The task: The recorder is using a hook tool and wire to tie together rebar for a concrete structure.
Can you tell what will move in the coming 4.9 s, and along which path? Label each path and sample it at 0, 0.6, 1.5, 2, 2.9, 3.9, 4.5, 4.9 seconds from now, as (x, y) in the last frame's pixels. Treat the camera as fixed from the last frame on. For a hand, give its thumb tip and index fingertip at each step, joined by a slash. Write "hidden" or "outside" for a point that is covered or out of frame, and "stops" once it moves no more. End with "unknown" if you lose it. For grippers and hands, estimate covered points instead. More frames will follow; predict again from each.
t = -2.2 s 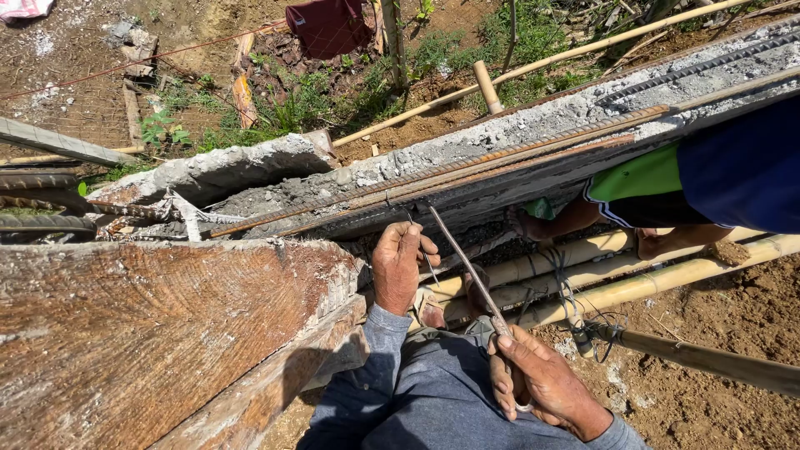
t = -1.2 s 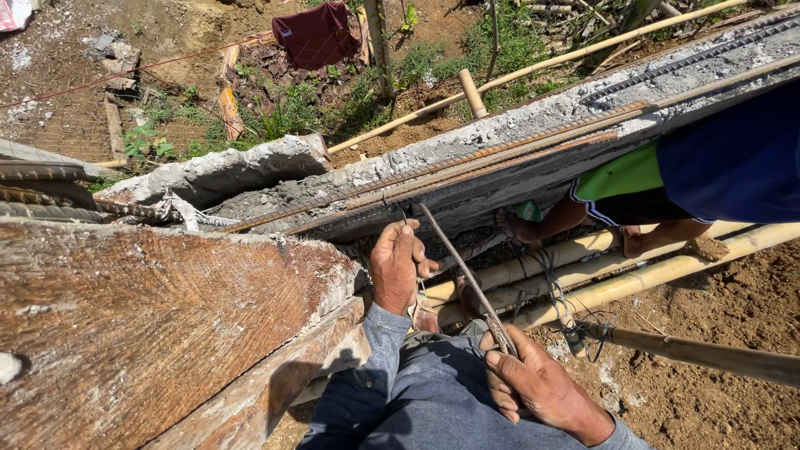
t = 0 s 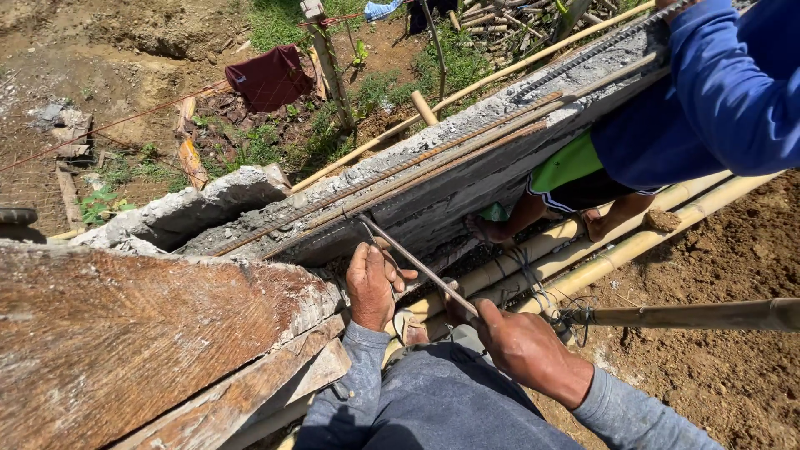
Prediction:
bent steel hook tool: (420, 266) (419, 263) (423, 231) (377, 184) (371, 197) (396, 178) (355, 221) (350, 231)
left hand: (374, 246)/(390, 247) (374, 250)/(385, 249) (366, 271)/(376, 268) (356, 276)/(364, 271) (305, 262)/(328, 264) (347, 441)/(342, 419) (217, 430)/(196, 445) (218, 442)/outside
right hand: (484, 329)/(484, 321) (478, 333)/(479, 328) (493, 240)/(485, 221) (452, 199)/(441, 187) (446, 202)/(435, 193) (439, 246)/(434, 251) (404, 270)/(417, 276) (407, 271)/(428, 271)

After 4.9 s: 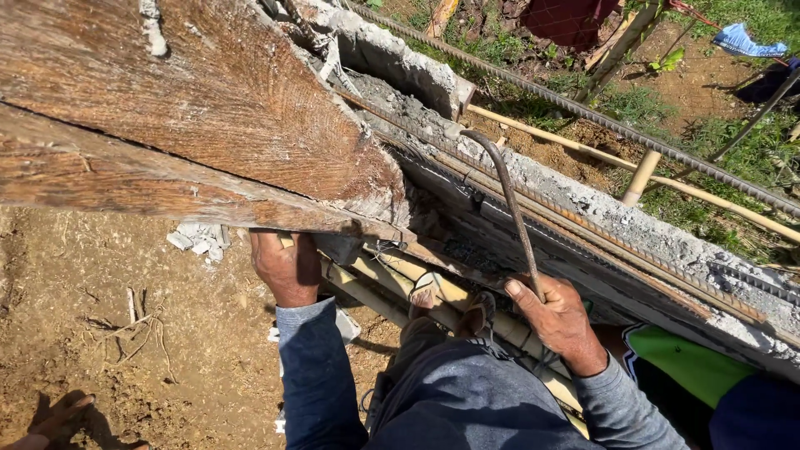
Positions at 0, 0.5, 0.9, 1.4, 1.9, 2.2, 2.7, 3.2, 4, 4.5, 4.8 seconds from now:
bent steel hook tool: (515, 212) (495, 236) (482, 240) (464, 256) (458, 252) (463, 250) (468, 184) (620, 108) (588, 119) (572, 117) (594, 125)
single strand of tie wire: hidden hidden hidden hidden hidden hidden (451, 285) (485, 218) (494, 284) (488, 284) (501, 284)
small bunch of tie wire: hidden hidden hidden hidden hidden (409, 295) (389, 209) (393, 234) (370, 293) (369, 279) (375, 256)
left hand: (295, 219)/(276, 206) (314, 257)/(317, 254) (403, 264)/(388, 262) (395, 270)/(398, 271) (393, 281)/(394, 274) (401, 303)/(405, 299) (441, 248)/(447, 254) (452, 249)/(461, 243) (382, 302)/(390, 302) (371, 292)/(375, 287) (382, 266)/(380, 261)
right hand: (511, 288)/(521, 307) (504, 296)/(515, 317) (493, 298)/(510, 321) (485, 302)/(490, 314) (473, 294)/(480, 312) (470, 300)/(466, 307) (464, 264)/(465, 248) (533, 200)/(534, 194) (513, 227)/(514, 222) (509, 236)/(506, 234) (524, 242)/(523, 238)

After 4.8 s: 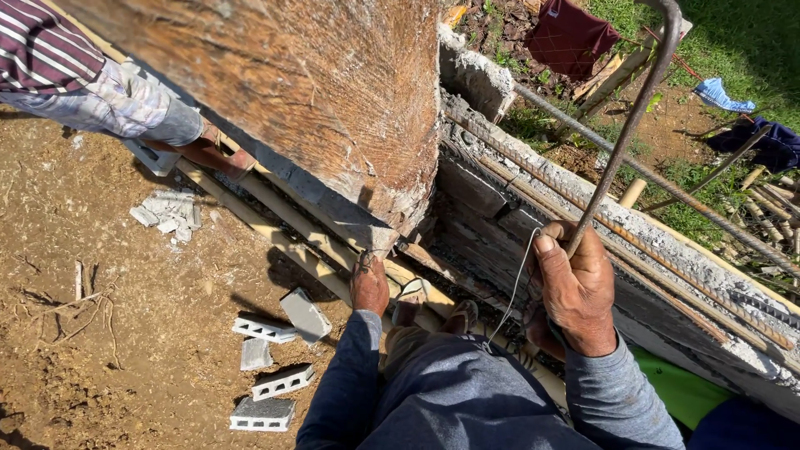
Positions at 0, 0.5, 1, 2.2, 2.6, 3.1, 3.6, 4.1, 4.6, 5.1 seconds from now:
bent steel hook tool: (630, 130) (678, 152) (599, 177) (665, 237) (598, 209) (526, 252) (589, 228) (578, 215) (576, 211) (611, 232)
single strand of tie wire: (518, 281) (550, 278) (565, 259) (625, 300) (572, 300) (529, 279) (543, 261) (540, 246) (550, 243) (563, 261)
small bunch of tie wire: (371, 247) (400, 239) stops
left hand: (378, 258)/(375, 253) (394, 254)/(362, 246) (556, 273)/(557, 259) (627, 264)/(618, 263) (625, 260)/(636, 254) (556, 227)/(561, 223) (537, 197)/(541, 194) (549, 186)/(541, 182) (556, 173)/(551, 170) (584, 208)/(599, 177)
right hand: (545, 241)/(543, 238) (583, 252)/(581, 249) (575, 272)/(578, 269) (643, 337)/(624, 333) (543, 305)/(542, 284) (539, 313)/(558, 332) (543, 298)/(534, 308) (540, 290)/(534, 294) (551, 286)/(544, 295) (569, 304)/(551, 296)

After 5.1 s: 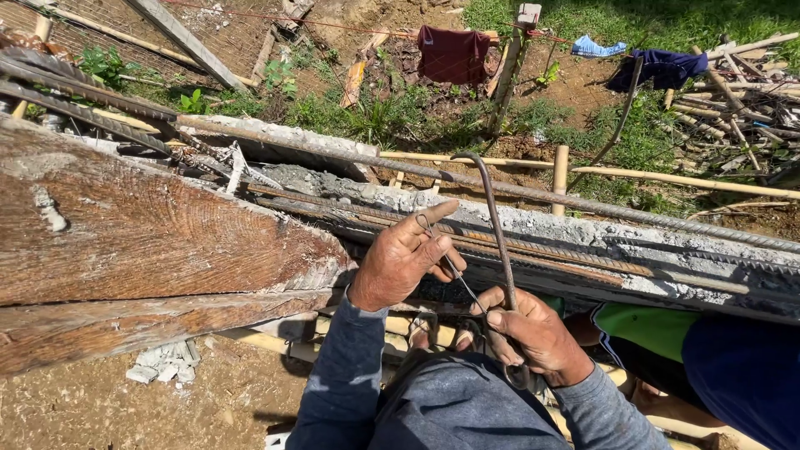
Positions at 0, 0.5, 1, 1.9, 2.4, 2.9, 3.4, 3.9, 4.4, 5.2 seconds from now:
bent steel hook tool: (499, 234) (498, 225) (549, 232) (513, 253) (495, 252) (492, 239) (499, 251) (509, 266) stops
single strand of tie wire: (464, 283) (459, 271) (494, 252) (464, 289) (449, 288) (442, 271) (452, 288) (465, 299) stops
left hand: (447, 238)/(454, 201) (449, 254)/(452, 219) (313, 275)/(306, 257) (187, 372)/(194, 325) (140, 392)/(184, 342) unknown
right hand: (492, 314)/(477, 312) (486, 305)/(474, 300) (528, 310)/(514, 302) (511, 331)/(504, 320) (497, 331)/(488, 322) (485, 314)/(477, 311) (499, 331)/(491, 325) (513, 343)/(506, 336) stops

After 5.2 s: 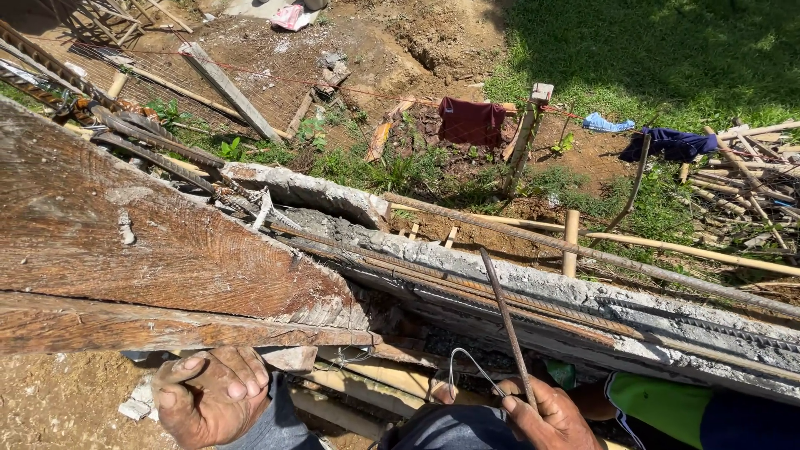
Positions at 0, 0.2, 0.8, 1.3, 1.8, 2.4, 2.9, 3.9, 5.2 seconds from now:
bent steel hook tool: (506, 320) (524, 313) (542, 340) (668, 345) (690, 359) (651, 376) (638, 391) (676, 353) (682, 322)
single strand of tie wire: (465, 352) (476, 339) (504, 364) (604, 356) (656, 350) (609, 371) (598, 385) (642, 353) (648, 336)
long rusty rebar: (588, 252) (588, 252) (588, 252) (588, 252) (588, 252) (588, 252) (588, 252) (588, 252) (630, 310)
left hand: (158, 402)/(195, 368) (173, 401)/(203, 366) (297, 375)/(308, 342) (510, 346)/(509, 338) (590, 369)/(582, 365) (562, 373)/(554, 375) (589, 380)/(584, 384) (563, 353)/(565, 340) (563, 323)/(565, 305)
right hand: (510, 400)/(503, 393) (521, 391)/(513, 381) (549, 415)/(541, 412) (640, 427)/(633, 410) (656, 412)/(660, 408) (632, 436)/(628, 420) (614, 449)/(606, 446) (652, 414)/(654, 405) (656, 381)/(657, 376)

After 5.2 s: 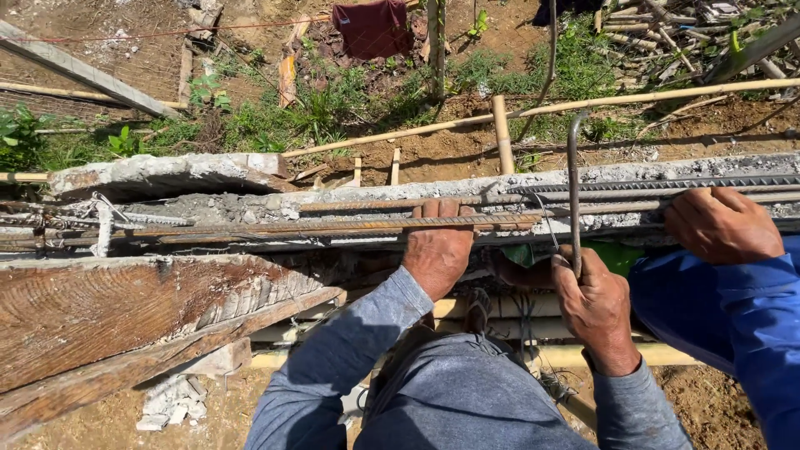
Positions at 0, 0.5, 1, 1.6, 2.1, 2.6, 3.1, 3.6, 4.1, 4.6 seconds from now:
bent steel hook tool: (574, 194) (525, 188) (524, 192) (567, 198) (571, 209) (548, 215) (508, 190) (515, 194) (477, 199) (468, 197)
single strand of tie wire: (546, 217) (520, 211) (517, 211) (538, 217) (541, 226) (530, 228) (503, 206) (504, 208) (495, 189) hidden
long rusty rebar: (525, 198) (559, 199) (551, 200) (577, 194) (586, 193) (566, 191) (554, 193) (539, 215) (532, 205) (531, 211)
left hand: (465, 231)/(463, 213) (463, 232)/(458, 219) (465, 240)/(456, 220) (436, 273)/(437, 252) (451, 193)/(407, 205) (447, 179)/(423, 192) (425, 186)/(414, 186) (438, 266)/(434, 258) (446, 236)/(437, 218) (440, 246)/(432, 222)
right hand: (559, 259)/(561, 254) (539, 253)/(540, 246) (540, 255)/(541, 246) (554, 263)/(556, 255) (558, 275)/(559, 266) (555, 276)/(555, 266) (532, 251)/(536, 247) (527, 256)/(532, 254) (525, 246)/(536, 227) (518, 256)/(542, 250)

